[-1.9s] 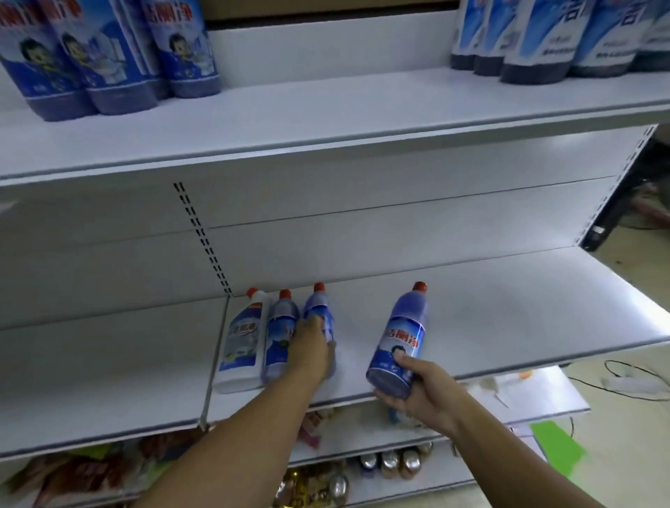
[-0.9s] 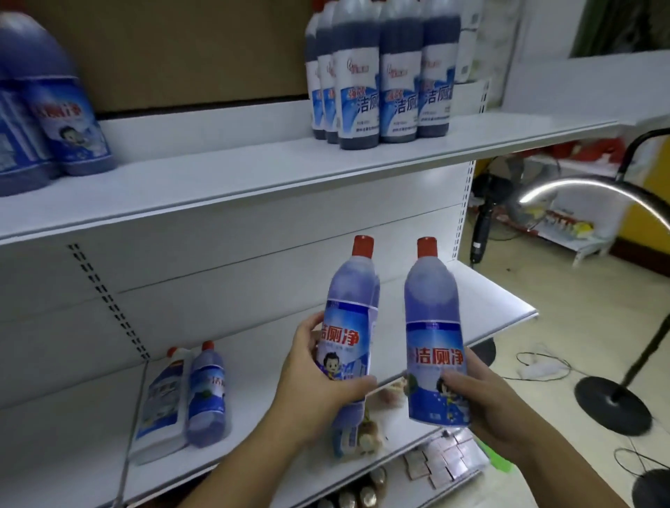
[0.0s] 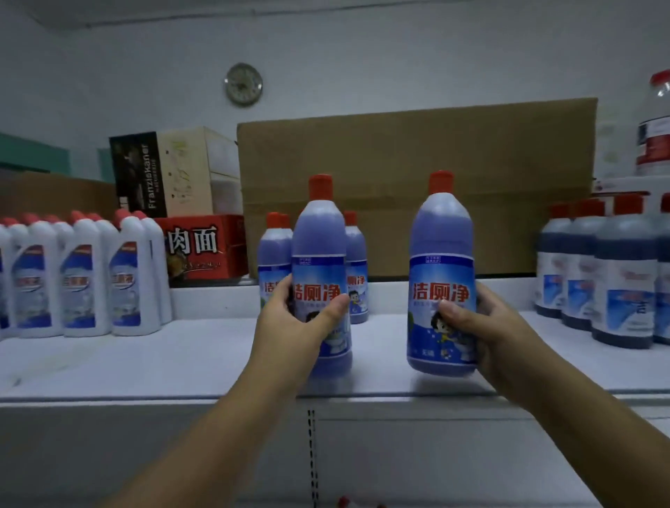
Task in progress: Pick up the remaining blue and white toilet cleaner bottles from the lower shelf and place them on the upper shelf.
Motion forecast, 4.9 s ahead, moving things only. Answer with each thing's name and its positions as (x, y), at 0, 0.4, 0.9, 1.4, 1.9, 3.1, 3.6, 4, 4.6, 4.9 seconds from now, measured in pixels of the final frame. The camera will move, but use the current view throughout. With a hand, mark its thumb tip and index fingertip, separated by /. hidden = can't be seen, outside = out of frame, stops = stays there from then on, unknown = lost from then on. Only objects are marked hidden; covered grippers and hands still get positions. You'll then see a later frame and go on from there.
blue toilet cleaner bottle with red cap: (442, 278) (385, 244) (364, 264) (358, 275) (357, 275) (357, 329) stops
blue toilet cleaner bottle with red cap: (320, 278) (276, 261) (257, 281) (268, 285) stops
left hand: (343, 291)/(314, 269) (290, 272)/(266, 251) (281, 297)/(248, 270) (283, 328)/(263, 284) (285, 332)/(263, 273) outside outside outside outside outside
right hand: (434, 311)/(426, 286) (367, 267)/(376, 248) (347, 289)/(358, 267) (342, 319)/(353, 293) (344, 318)/(353, 289) outside outside outside outside outside

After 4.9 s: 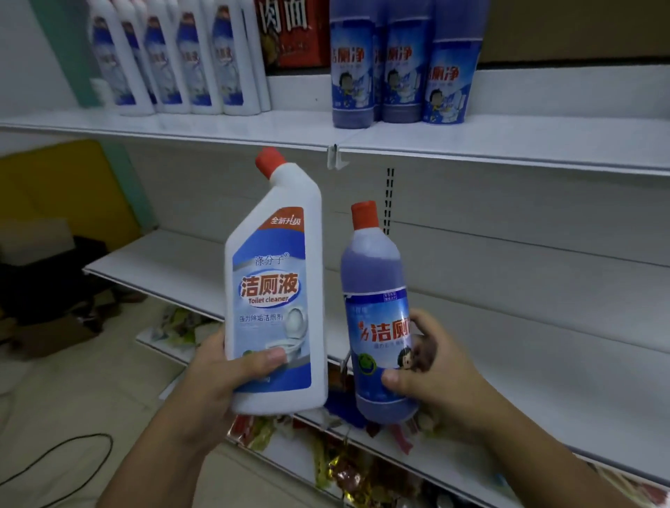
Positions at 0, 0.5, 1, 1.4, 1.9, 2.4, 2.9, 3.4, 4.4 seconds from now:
blue toilet cleaner bottle with red cap: (378, 316) (428, 36) (418, 55) (402, 55) (383, 54) stops
white angled-neck toilet cleaner bottle: (274, 291) (248, 50) outside (254, 19) (111, 59) outside (63, 34) (127, 41) (143, 54)
left hand: (284, 394)/(292, 322) (267, 152)/(289, 120) (246, 69)/(284, 60) (255, 82)/(287, 71) (147, 110)/(153, 84) outside/(8, 76) (85, 72)/(81, 50) (134, 67)/(136, 52) (166, 116)/(166, 86)
right hand: (374, 390)/(377, 317) (378, 120)/(426, 43) (373, 93)/(416, 61) (367, 86)/(409, 62) (176, 95)/(209, 65) (2, 106)/(54, 79) (62, 67)/(92, 46) (147, 116)/(160, 111) (150, 117)/(156, 112)

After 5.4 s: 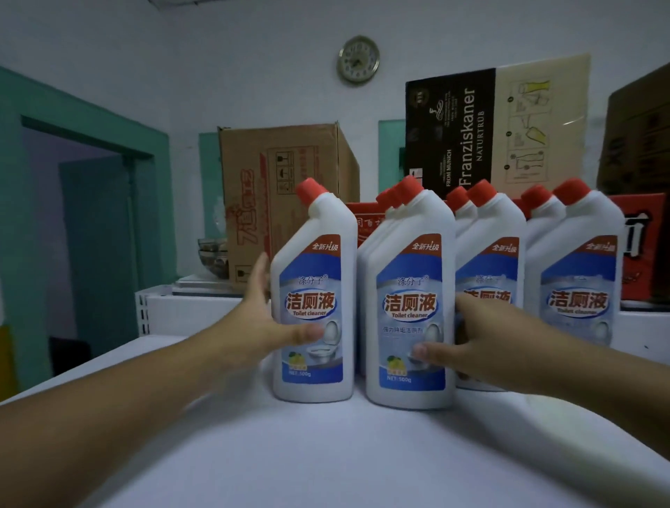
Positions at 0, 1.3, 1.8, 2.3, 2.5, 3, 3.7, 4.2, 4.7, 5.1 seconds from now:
white angled-neck toilet cleaner bottle: (411, 299) (392, 297) (392, 297) (392, 297) (392, 297) (392, 297) (392, 297) (392, 297) (392, 297) hidden
left hand: (340, 333)/(291, 249) (478, 349)/(473, 290) (496, 350)/(542, 285) (474, 388)/(522, 312) (488, 390)/(524, 321) outside outside outside outside outside
right hand: (404, 348)/(411, 315) (617, 198)/(623, 180) (566, 360)/(539, 311) (581, 358)/(545, 308) (586, 360)/(546, 308) outside outside outside outside outside

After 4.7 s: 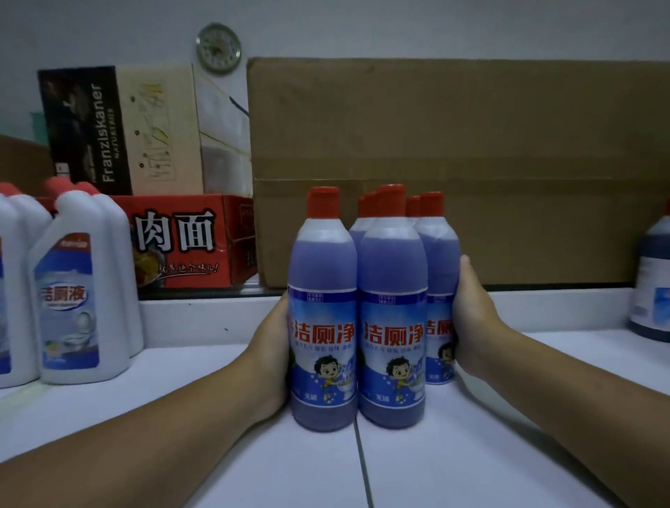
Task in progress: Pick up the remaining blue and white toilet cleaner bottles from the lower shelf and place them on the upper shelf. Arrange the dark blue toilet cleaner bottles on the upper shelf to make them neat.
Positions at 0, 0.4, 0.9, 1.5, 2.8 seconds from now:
blue toilet cleaner bottle with red cap: (323, 312) (329, 306) (309, 302) hidden hidden
left hand: (312, 286)/(348, 314) (307, 276)/(339, 288) (237, 262)/(225, 249) unknown
right hand: (454, 257)/(409, 279) (456, 254)/(415, 273) (521, 314)/(503, 301) unknown

